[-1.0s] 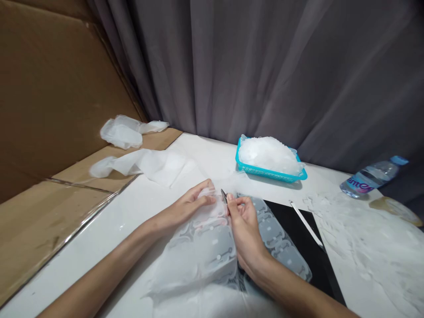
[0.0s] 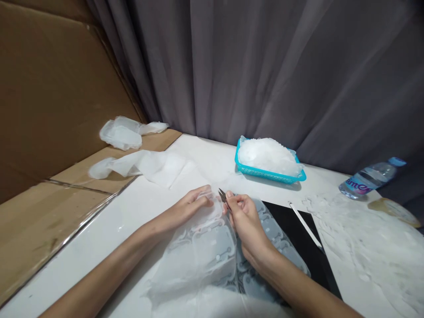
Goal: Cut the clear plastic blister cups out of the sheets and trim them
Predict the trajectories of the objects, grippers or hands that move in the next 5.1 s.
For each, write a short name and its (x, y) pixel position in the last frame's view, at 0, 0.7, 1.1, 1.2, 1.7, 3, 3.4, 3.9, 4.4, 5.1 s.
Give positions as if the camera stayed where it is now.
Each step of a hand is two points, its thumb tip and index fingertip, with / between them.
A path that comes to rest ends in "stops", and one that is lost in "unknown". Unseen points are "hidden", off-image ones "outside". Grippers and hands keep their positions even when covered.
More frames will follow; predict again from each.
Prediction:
small pink-handled snips: (225, 200) (219, 194) (218, 194) (217, 194) (221, 201) (218, 198) (217, 193) (215, 191) (245, 178) (261, 191)
large clear plastic blister sheet: (197, 254) (193, 247) (192, 249) (191, 250) (184, 254) (182, 253) (183, 251) (184, 251) (183, 244) (162, 235)
left hand: (214, 201)/(216, 202) (212, 194)/(212, 198) (210, 190)/(211, 197) (209, 190)/(209, 197) (207, 188)/(201, 197) (208, 188)/(201, 201) (209, 190)/(204, 203) (212, 194)/(209, 204) (206, 185)/(194, 198) (175, 169)/(173, 169)
right hand: (227, 187)/(231, 202) (212, 180)/(224, 198) (213, 179)/(223, 198) (213, 180)/(223, 199) (220, 190)/(227, 207) (213, 185)/(225, 201) (211, 178)/(222, 196) (213, 175)/(223, 193) (242, 167)/(246, 178) (252, 199)/(266, 199)

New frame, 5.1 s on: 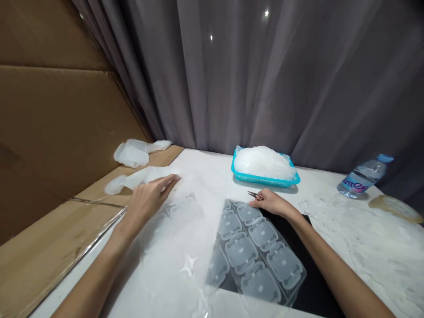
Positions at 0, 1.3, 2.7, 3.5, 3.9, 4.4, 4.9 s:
small pink-handled snips: (256, 196) (273, 169) (285, 193) (284, 191) (285, 191) (296, 195) (296, 195)
large clear plastic blister sheet: (167, 240) (165, 207) stops
two-row clear plastic blister sheet: (254, 253) (266, 241) (258, 249) (267, 261) (260, 251) (259, 249) (261, 256)
left hand: (176, 181)/(175, 182) (240, 191)/(262, 196) (261, 233)/(256, 204) (270, 238)/(271, 218) (259, 220)/(257, 205) (258, 221)/(255, 203) (253, 217)/(239, 190)
right hand: (249, 204)/(262, 204) (261, 169)/(261, 184) (283, 197)/(285, 190) (288, 196)/(286, 192) (290, 194)/(287, 191) (279, 248)/(286, 233) (279, 236)/(278, 236)

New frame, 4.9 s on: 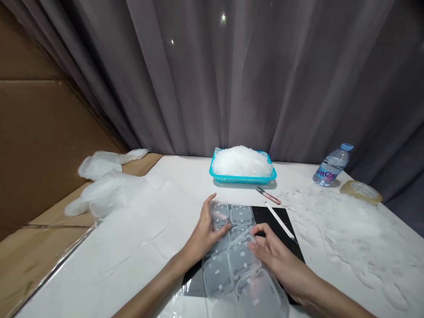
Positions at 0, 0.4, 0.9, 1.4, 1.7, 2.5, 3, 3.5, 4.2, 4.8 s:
white pen-style craft knife: (280, 222) (280, 222) (280, 222) (279, 219) (285, 229) (275, 237) (276, 236) (279, 225) (285, 234) (290, 203)
two-row clear plastic blister sheet: (237, 261) (233, 268) (239, 260) stops
left hand: (229, 222)/(215, 195) (237, 239)/(232, 218) (243, 253)/(237, 220) (245, 301)/(242, 225) (249, 262)/(246, 221) (249, 244)/(250, 236) (249, 247)/(253, 240) (246, 250)/(254, 241) (244, 250)/(254, 239) (246, 251)/(253, 242)
right hand: (249, 239)/(252, 238) (249, 299)/(256, 285) (269, 229)/(273, 230) (280, 223)/(278, 219) (282, 229)/(288, 228) (265, 235)/(264, 239) (262, 235)/(262, 239) (261, 236)/(261, 239) (265, 238)/(263, 244) (280, 190)/(268, 189)

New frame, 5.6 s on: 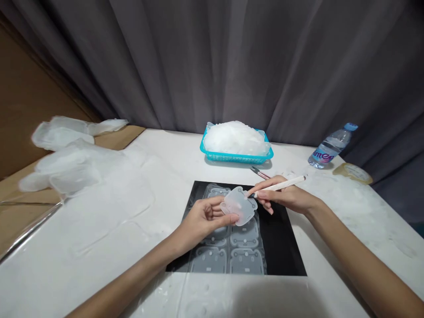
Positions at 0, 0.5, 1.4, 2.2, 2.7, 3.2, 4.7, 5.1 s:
small pink-handled snips: (261, 174) (261, 174) (261, 174) (261, 174) (261, 174) (261, 175) (247, 211) (247, 211)
white pen-style craft knife: (280, 185) (276, 187) (276, 190) (284, 185) (257, 211) stops
single clear plastic blister cup: (237, 207) (238, 208) (238, 209) (234, 221) (237, 223) (239, 224) (240, 237) (239, 236)
left hand: (240, 218)/(241, 209) (239, 211)/(243, 204) (237, 211)/(239, 211) (231, 202)/(225, 223) (234, 205)/(231, 224) (228, 221)/(244, 210) (232, 226)/(242, 222) (231, 225)/(241, 220)
right hand: (257, 196)/(246, 196) (257, 196)/(246, 194) (258, 202)/(252, 203) (264, 189)/(263, 190) (260, 189)/(250, 187) (265, 177)/(265, 181) (254, 216)/(238, 202) (255, 215)/(239, 201)

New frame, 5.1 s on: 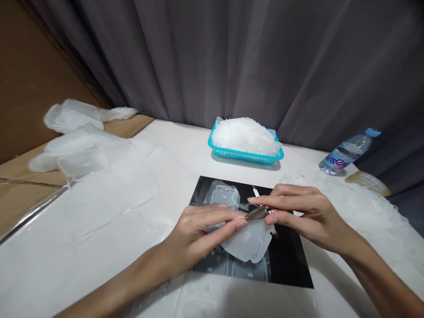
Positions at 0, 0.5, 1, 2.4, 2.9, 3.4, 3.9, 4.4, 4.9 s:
small pink-handled snips: (262, 212) (260, 212) (259, 212) (258, 213) (256, 212) (255, 213) (253, 213) hidden hidden
single clear plastic blister cup: (247, 238) (245, 235) (246, 236) (244, 235) (244, 234) (244, 236) (244, 236) (237, 231) (228, 233)
left hand: (239, 225)/(250, 221) (238, 227)/(257, 220) (238, 227)/(261, 218) (236, 229)/(259, 212) (238, 230)/(259, 215) (237, 231)/(258, 217) (238, 232)/(258, 222) (234, 225)/(258, 216) (233, 221)/(243, 222)
right hand: (266, 217)/(250, 199) (266, 218)/(249, 198) (265, 218)/(249, 199) (264, 221)/(249, 199) (263, 220)/(247, 199) (263, 223)/(247, 201) (262, 223)/(245, 201) (266, 235)/(248, 204) (254, 220)/(239, 201)

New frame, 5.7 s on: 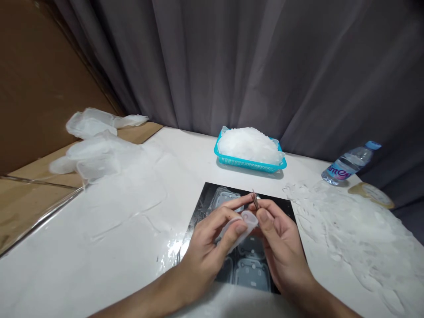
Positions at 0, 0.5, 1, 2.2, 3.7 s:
small pink-handled snips: (257, 206) (276, 208) (270, 214) (275, 204) (260, 218)
single clear plastic blister cup: (240, 230) (244, 234) (238, 241) (234, 230) (226, 239)
left hand: (239, 225)/(250, 231) (237, 223)/(242, 234) (242, 231)/(253, 239) (241, 213)/(245, 216) (238, 216)/(241, 217)
right hand: (259, 210)/(248, 208) (263, 213)/(267, 222) (260, 225)/(255, 232) (267, 216)/(259, 201) (265, 227)/(252, 198)

